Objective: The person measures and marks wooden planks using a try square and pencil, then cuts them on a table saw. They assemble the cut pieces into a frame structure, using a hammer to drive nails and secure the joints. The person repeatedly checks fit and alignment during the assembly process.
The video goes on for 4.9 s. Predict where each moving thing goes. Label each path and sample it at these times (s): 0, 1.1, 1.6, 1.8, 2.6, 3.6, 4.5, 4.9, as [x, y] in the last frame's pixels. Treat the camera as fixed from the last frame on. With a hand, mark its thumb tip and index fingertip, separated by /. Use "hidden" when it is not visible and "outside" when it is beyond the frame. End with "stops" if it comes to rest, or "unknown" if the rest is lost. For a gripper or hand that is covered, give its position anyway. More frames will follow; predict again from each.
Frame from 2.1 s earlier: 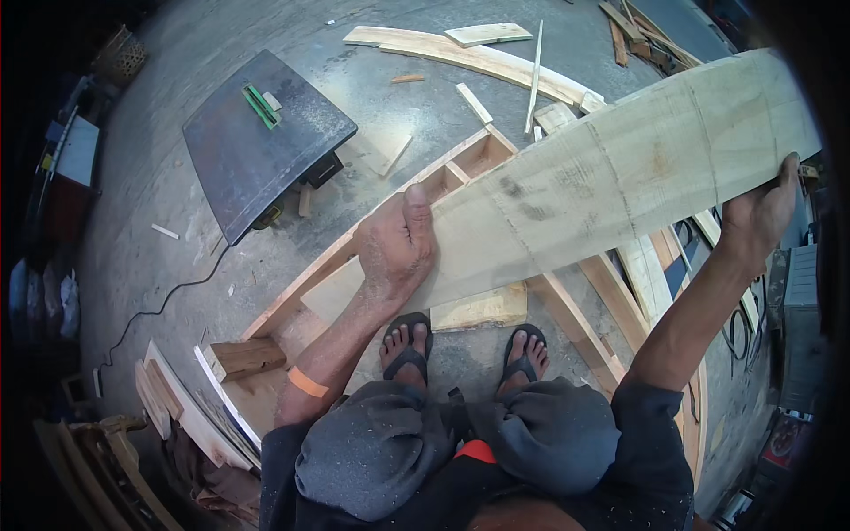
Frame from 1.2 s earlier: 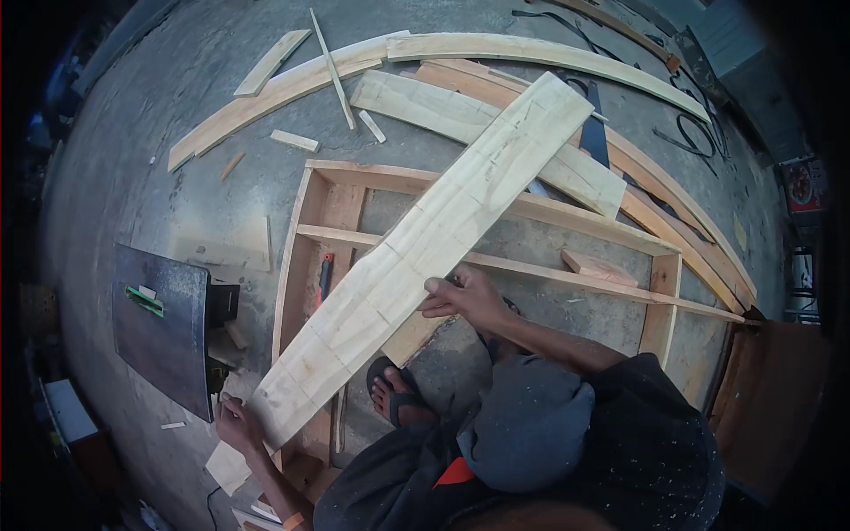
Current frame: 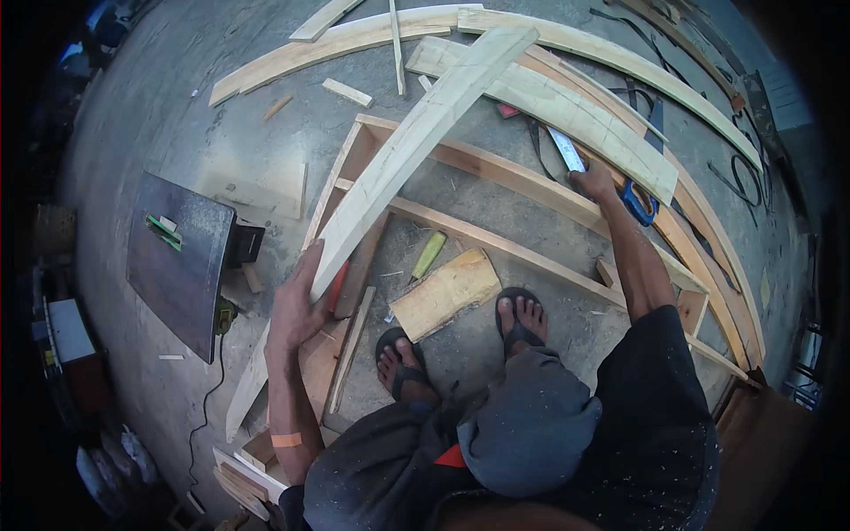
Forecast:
long pale marked plank: [361, 206] [356, 276] [346, 282] [346, 282] [363, 275] [378, 257] [352, 267] [351, 272]
red-handled try square: [558, 141] [452, 223] [398, 289] [406, 268] [430, 226] [425, 217] stops
left hand: [325, 296]/[318, 242] [427, 278]/[421, 240] [445, 297]/[463, 303] [455, 285]/[466, 287] [391, 221]/[383, 185] [413, 222]/[390, 187] [441, 243]/[418, 205] [443, 242]/[420, 203]
right hand: [569, 173]/[582, 169] [532, 271]/[535, 264] [481, 330]/[480, 328] [468, 324]/[467, 322] [474, 275]/[469, 276] [465, 263]/[467, 265] [416, 184]/[417, 169] [415, 188]/[419, 181]

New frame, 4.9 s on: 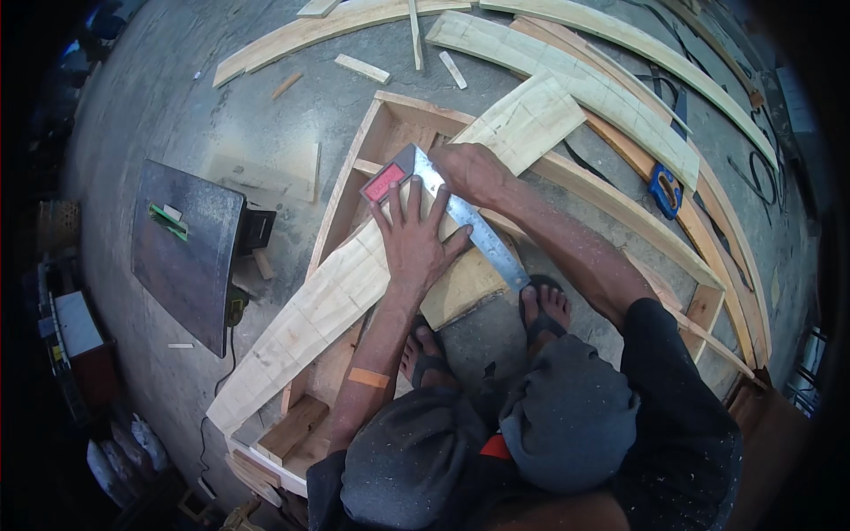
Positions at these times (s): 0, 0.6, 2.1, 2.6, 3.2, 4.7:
long pale marked plank: [372, 259] [371, 253] [212, 312] [211, 297] [208, 288] [203, 287]
left hand: [469, 229]/[446, 187] [445, 245]/[415, 201] [232, 391]/[202, 348] [230, 392]/[203, 349] unknown
right hand: [440, 171]/[444, 163] [495, 233]/[492, 236] [248, 142]/[243, 120] [233, 152]/[224, 135] [233, 143]/[224, 128] [224, 142]/[214, 129]

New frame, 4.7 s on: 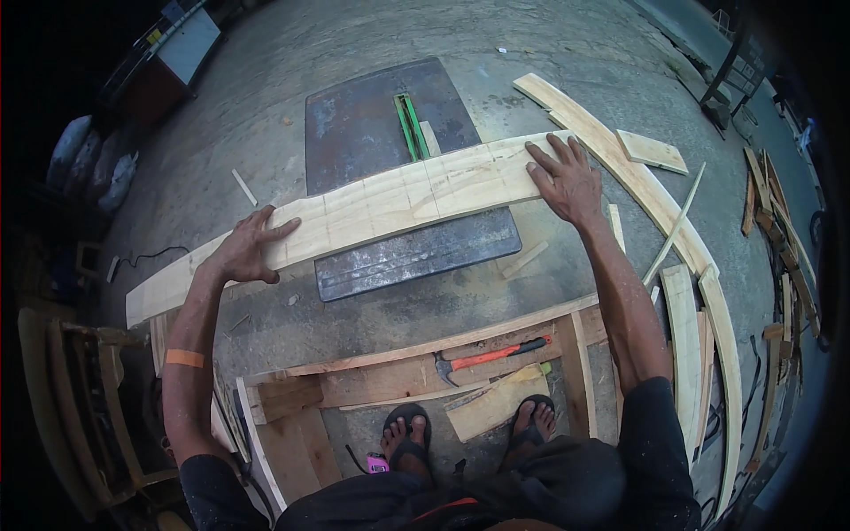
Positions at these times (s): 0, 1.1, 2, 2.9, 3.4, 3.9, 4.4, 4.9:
long pale marked plank: [361, 212] [351, 200] [361, 181] [354, 175] [347, 172] stops
right hand: [533, 169]/[532, 145] [527, 157]/[527, 135] [521, 143]/[519, 124] [518, 132]/[516, 114] [515, 129]/[514, 108] [477, 104]/[492, 110] [476, 100]/[493, 111] [475, 97]/[488, 108]

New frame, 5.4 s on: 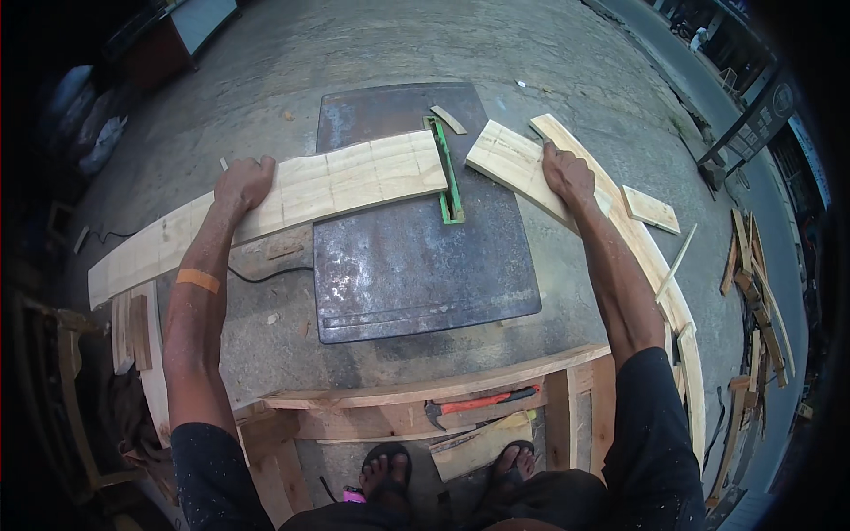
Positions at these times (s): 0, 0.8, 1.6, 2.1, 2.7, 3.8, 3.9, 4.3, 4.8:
long pale marked plank: [286, 195] outside [621, 495] [597, 505] [606, 526] [609, 520] stops
short pale plank offcut: [529, 170] [582, 276] [582, 276] hidden hidden hidden hidden hidden hidden
left hand: [266, 158]/[254, 176] [554, 520]/[522, 517] [631, 492]/[639, 467] [637, 268]/[601, 234] [638, 300]/[618, 282] [641, 284]/[614, 257] stops
right hand: [550, 141]/[559, 165] outside/[607, 509] outside outside outside outside outside outside outside

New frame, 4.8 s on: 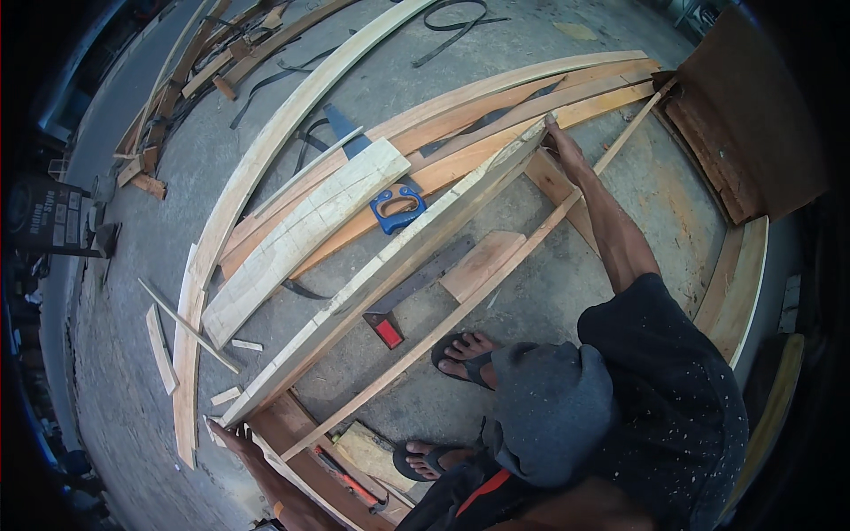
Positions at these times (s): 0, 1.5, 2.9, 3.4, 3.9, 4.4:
long pale marked plank: [388, 263] [374, 286] [388, 270] [388, 269] [388, 269] [380, 275]
right hand: [529, 132]/[544, 134] [502, 198]/[517, 177] [534, 141]/[548, 133] [538, 135]/[551, 127] stops

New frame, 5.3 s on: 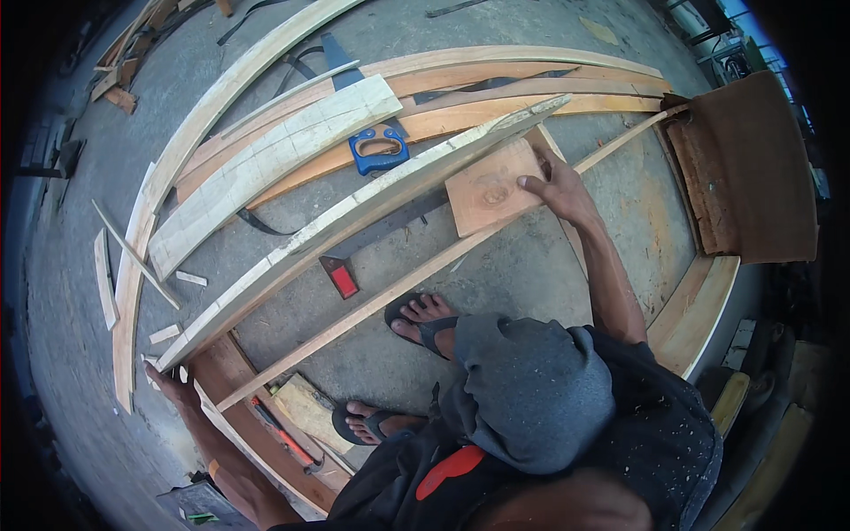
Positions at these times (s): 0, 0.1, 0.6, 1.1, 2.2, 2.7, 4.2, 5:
short reddish wood block: [495, 187] [541, 169] [584, 139] [578, 133] [579, 132] [588, 138] [583, 150] [583, 151]
right hand: [535, 174]/[541, 148] [579, 168]/[586, 139] [608, 135]/[612, 104] [599, 125]/[603, 96] [600, 122]/[606, 96] [617, 136]/[630, 115] [587, 186]/[598, 173] [584, 191]/[621, 186]

